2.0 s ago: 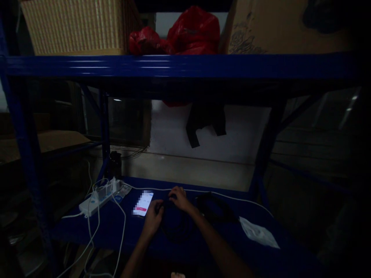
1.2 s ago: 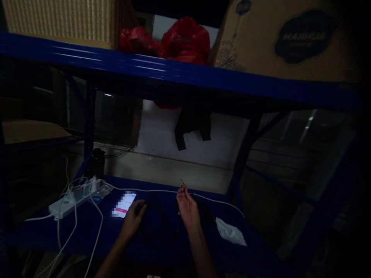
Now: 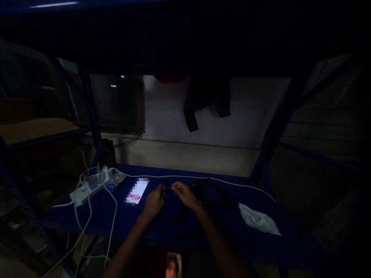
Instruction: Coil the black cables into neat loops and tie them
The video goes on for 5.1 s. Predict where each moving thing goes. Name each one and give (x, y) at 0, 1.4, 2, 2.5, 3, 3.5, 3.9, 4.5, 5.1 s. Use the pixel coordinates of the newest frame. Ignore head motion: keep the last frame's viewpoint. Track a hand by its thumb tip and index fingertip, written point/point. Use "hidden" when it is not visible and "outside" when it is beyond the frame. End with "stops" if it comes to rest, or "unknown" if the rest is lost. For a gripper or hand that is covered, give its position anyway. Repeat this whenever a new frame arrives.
coiled black cable: (173, 207) (173, 212) stops
left hand: (163, 193)/(166, 191) (176, 200)/(175, 197) (174, 203)/(178, 203) (176, 201)/(177, 200) (173, 195)/(174, 196) (170, 191)/(171, 190) (169, 191)/(170, 190) (170, 191)/(171, 191) (172, 193)/(173, 193)
right hand: (172, 187)/(171, 188) (173, 190)/(173, 193) (174, 188)/(173, 192) (174, 188)/(174, 191) (174, 193)/(172, 193) (172, 192)/(172, 192) (170, 196)/(171, 194) stops

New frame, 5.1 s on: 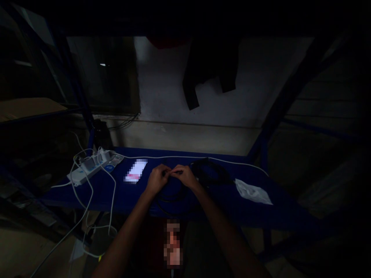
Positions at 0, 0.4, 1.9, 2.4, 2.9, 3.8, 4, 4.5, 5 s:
left hand: (171, 172)/(172, 172) (170, 172)/(169, 173) (168, 170)/(168, 171) (167, 172)/(169, 172) (168, 171)/(170, 171) (163, 168)/(164, 169) (167, 200)/(170, 192) (176, 203)/(176, 195) (177, 203)/(175, 192)
right hand: (170, 174)/(170, 173) (171, 173)/(170, 173) (171, 174)/(170, 173) (170, 173)/(170, 172) (170, 173)/(170, 174) (170, 171)/(172, 171) (170, 171)/(173, 172) (167, 170)/(173, 171) (170, 162)/(170, 161)

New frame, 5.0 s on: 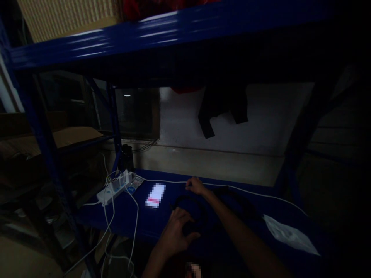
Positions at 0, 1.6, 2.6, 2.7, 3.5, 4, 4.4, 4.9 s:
right hand: (187, 188)/(187, 187) (210, 240)/(206, 239) (191, 233)/(190, 222) (194, 236)/(192, 222) (200, 231)/(195, 223) (200, 228)/(196, 222) (201, 228)/(198, 223) (195, 229)/(191, 223)

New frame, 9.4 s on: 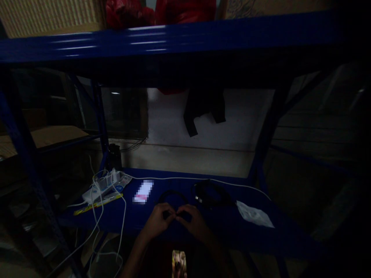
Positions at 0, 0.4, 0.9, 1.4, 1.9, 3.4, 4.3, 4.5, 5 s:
left hand: (175, 215)/(177, 217) (173, 219)/(177, 216) (175, 217)/(176, 216) (175, 219)/(177, 216) (178, 220)/(178, 218) (167, 185)/(169, 184) (172, 178)/(170, 178) (173, 180)/(171, 180) (182, 232)/(180, 210)
right hand: (177, 216)/(178, 214) (178, 217)/(178, 213) (177, 217)/(176, 215) (177, 217)/(176, 218) (180, 217)/(178, 218) (181, 186)/(178, 185) (172, 183)/(171, 180) (171, 183)/(171, 183) (187, 199)/(185, 201)

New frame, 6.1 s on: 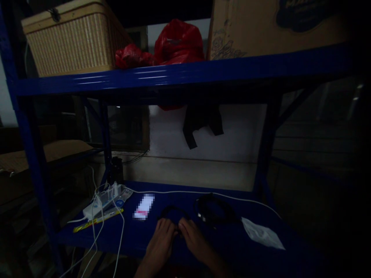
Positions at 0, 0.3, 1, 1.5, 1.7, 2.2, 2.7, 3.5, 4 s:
left hand: (174, 232)/(178, 234) (174, 233)/(179, 231) (183, 240)/(187, 236) (180, 235)/(183, 235) (181, 233)/(182, 235) (179, 229)/(179, 233) (179, 230)/(180, 231) (181, 229)/(181, 232) (184, 231)/(183, 234)
right hand: (182, 226)/(178, 230) (180, 225)/(177, 228) (180, 221)/(179, 229) (182, 227)/(179, 234) (182, 227)/(181, 234) (182, 231)/(181, 233) (181, 234)/(182, 234) stops

